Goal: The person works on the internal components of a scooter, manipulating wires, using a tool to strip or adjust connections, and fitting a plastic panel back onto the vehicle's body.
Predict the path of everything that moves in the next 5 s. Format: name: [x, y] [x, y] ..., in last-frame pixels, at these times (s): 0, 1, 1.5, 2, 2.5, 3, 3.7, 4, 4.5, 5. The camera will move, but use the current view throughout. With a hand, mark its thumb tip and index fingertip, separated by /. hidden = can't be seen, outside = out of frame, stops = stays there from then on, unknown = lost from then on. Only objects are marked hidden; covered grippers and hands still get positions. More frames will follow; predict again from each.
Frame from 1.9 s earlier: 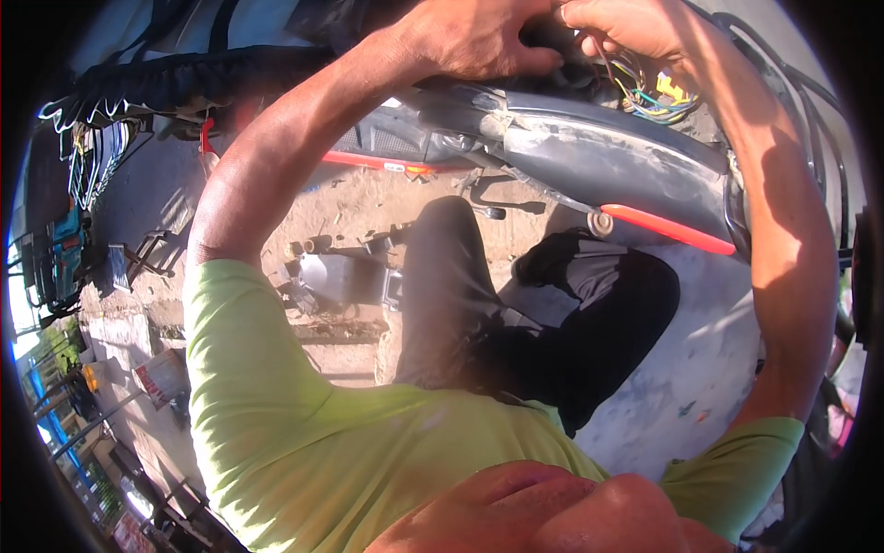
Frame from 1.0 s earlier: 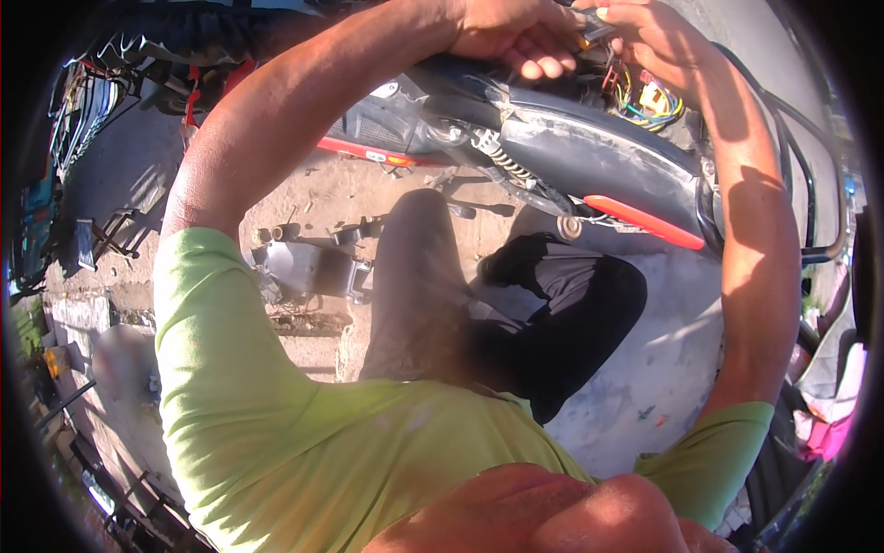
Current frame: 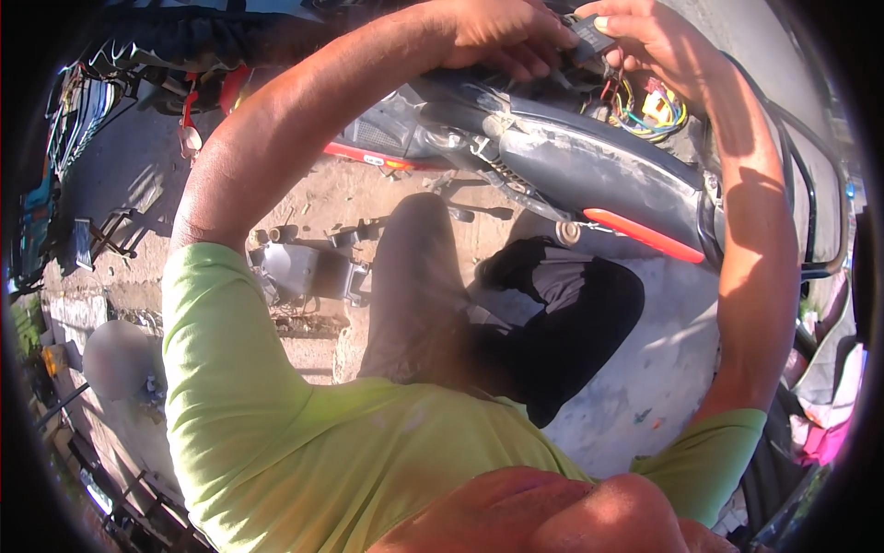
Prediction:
black finned electrical module with wired connector: [587, 37] [587, 23] [573, 9] [573, 22] [572, 30] [575, 42] [578, 45] [591, 35] stops
left hand: [578, 29]/[570, 47] [587, 43]/[552, 12] [552, 4]/[554, 18] [552, 19]/[540, 22] [556, 32]/[544, 16] [567, 62]/[569, 28] [566, 55]/[577, 27] [565, 17]/[550, 34] [570, 32]/[572, 62] [564, 23]/[570, 53]
right hand: [602, 17]/[587, 13] outside/[603, 18] outside/[583, 15] [606, 35]/[601, 40] unknown

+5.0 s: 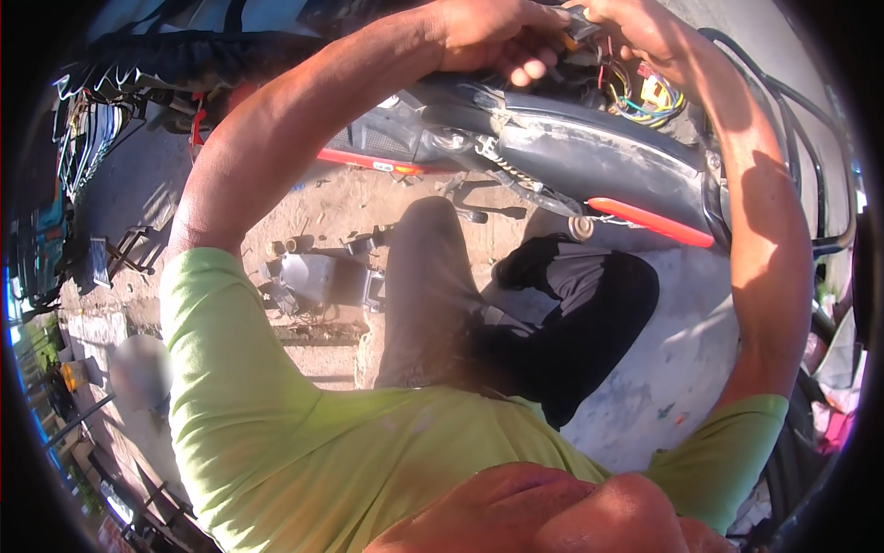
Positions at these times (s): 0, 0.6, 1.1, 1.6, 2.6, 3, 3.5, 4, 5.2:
black finned electrical module with wired connector: [580, 26] [575, 29] [574, 38] [570, 38] [552, 39] hidden hidden hidden [599, 45]
left hand: [552, 16]/[562, 46] [551, 30]/[556, 53] [562, 29]/[555, 60] [550, 55]/[540, 64] [547, 59]/[534, 26] [576, 56]/[546, 31] [551, 60]/[537, 34] [553, 66]/[553, 41] [550, 30]/[545, 1]

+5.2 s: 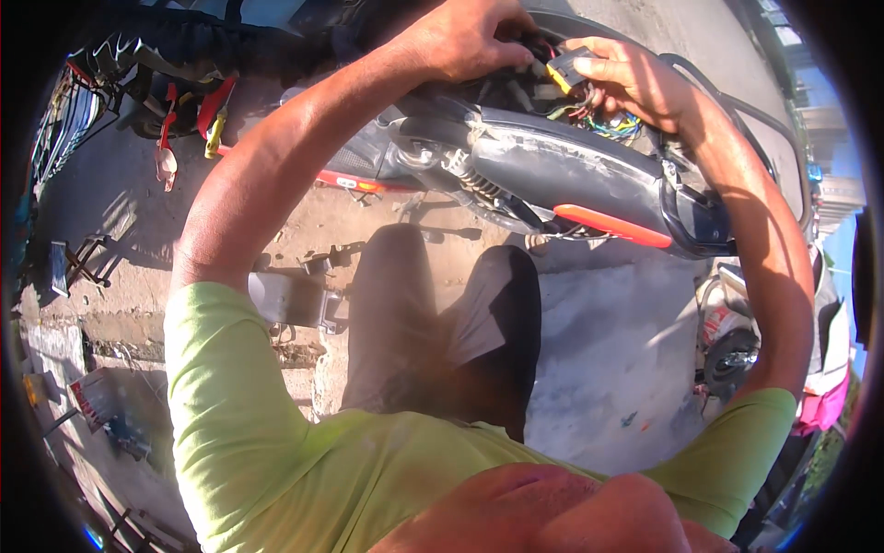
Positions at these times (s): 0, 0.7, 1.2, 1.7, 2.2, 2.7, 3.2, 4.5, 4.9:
black finned electrical module with wired connector: [568, 68] [550, 61] [534, 50] [532, 48] [535, 50] [532, 45] [531, 45] [534, 35] [541, 51]
left hand: [526, 52]/[522, 26] [531, 51]/[517, 52] [521, 45]/[526, 57] [528, 49]/[535, 59] [533, 51]/[535, 56] [523, 43]/[525, 48] [524, 52]/[525, 47] [537, 31]/[523, 33] [530, 40]/[528, 42]
right hand: [575, 61]/[560, 66] [555, 50]/[538, 50] [538, 41]/[525, 49] [533, 39]/[520, 33] [531, 41]/[526, 48] [532, 38]/[519, 27] [533, 42]/[521, 29] [547, 18]/[521, 25] [549, 23]/[523, 28]

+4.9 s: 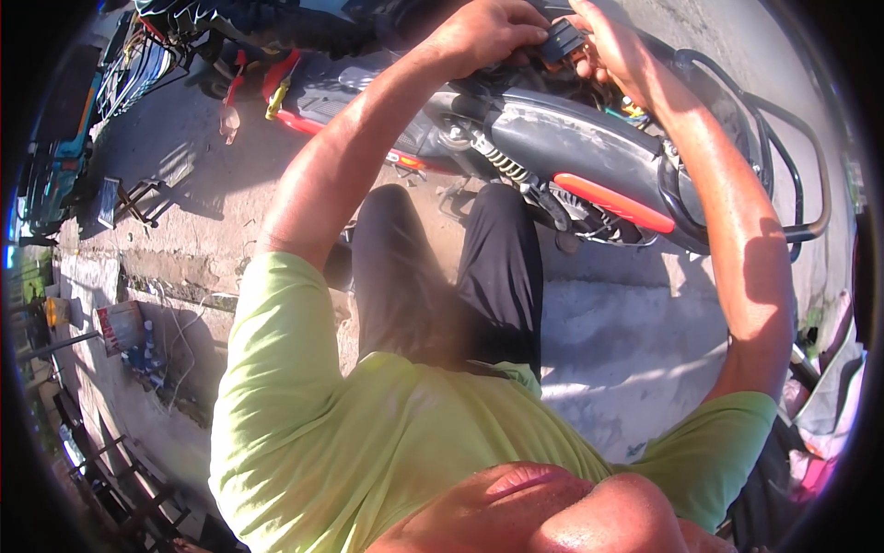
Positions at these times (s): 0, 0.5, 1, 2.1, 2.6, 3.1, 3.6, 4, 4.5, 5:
left hand: [543, 30]/[545, 33] [542, 28]/[546, 32] [528, 18]/[525, 16] [554, 49]/[555, 26] [551, 40]/[545, 18] [550, 46]/[539, 30] [552, 58]/[546, 34] [556, 60]/[553, 31] [559, 63]/[546, 31] [548, 34]/[537, 15]
right hand: [563, 16]/[547, 23] [571, 20]/[554, 25] [565, 21]/[551, 27] [564, 24]/[549, 26] [558, 23]/[544, 25] [554, 25]/[538, 25] [560, 34]/[545, 33] [560, 36]/[545, 33] [555, 42]/[540, 38] [561, 53]/[556, 49]

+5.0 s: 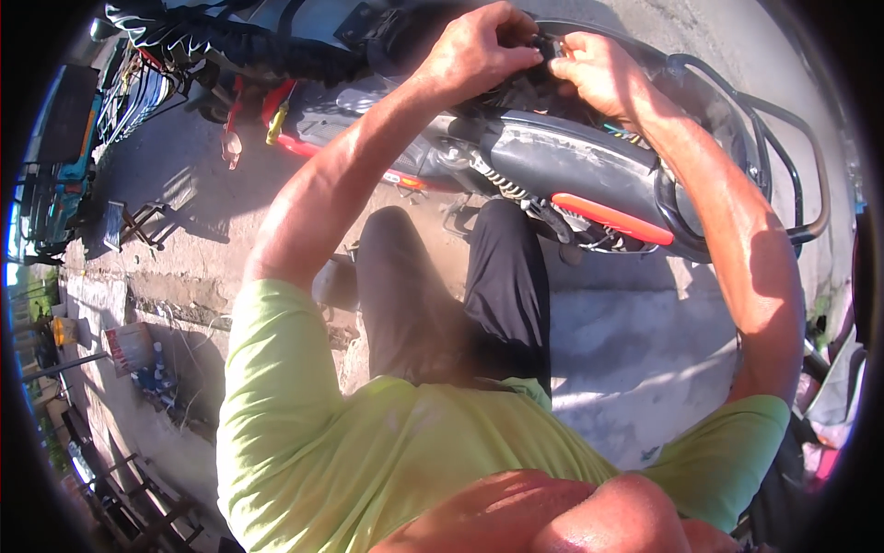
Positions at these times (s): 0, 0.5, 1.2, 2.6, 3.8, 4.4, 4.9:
black finned electrical module with wired connector: [547, 50] [565, 54] [547, 64] [540, 50] [544, 58] [542, 55] [542, 65]
left hand: [538, 49]/[525, 30] [551, 36]/[554, 60] [558, 41]/[552, 57] [541, 52]/[546, 65] [551, 49]/[546, 63] [531, 53]/[539, 45] [530, 64]/[533, 59]
right hand: [552, 66]/[547, 63] [578, 44]/[576, 55] [549, 62]/[542, 56] [548, 64]/[551, 50] [548, 70]/[554, 65] [533, 69]/[547, 64] [532, 82]/[549, 77]

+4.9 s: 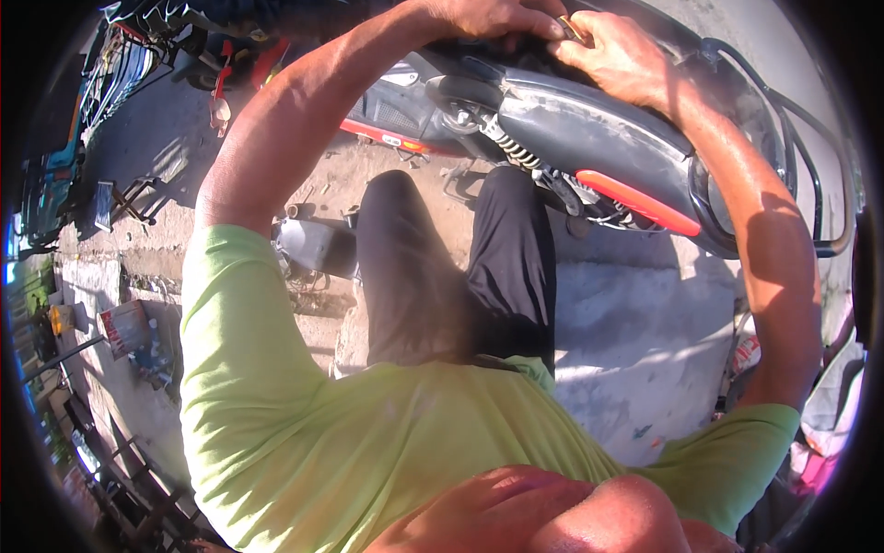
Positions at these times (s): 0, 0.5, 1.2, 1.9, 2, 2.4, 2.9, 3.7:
left hand: [556, 27]/[558, 23] [556, 16]/[556, 18] [571, 17]/[557, 19] [568, 24]/[567, 18] [553, 24]/[557, 16] [552, 23]/[560, 20] outside [375, 334]/[377, 332]
right hand: [556, 47]/[573, 44] [558, 40]/[566, 39] [556, 40]/[572, 35] [575, 38]/[582, 44] [557, 39]/[573, 42] [558, 55]/[566, 47] [565, 34]/[572, 20] [612, 27]/[611, 23]

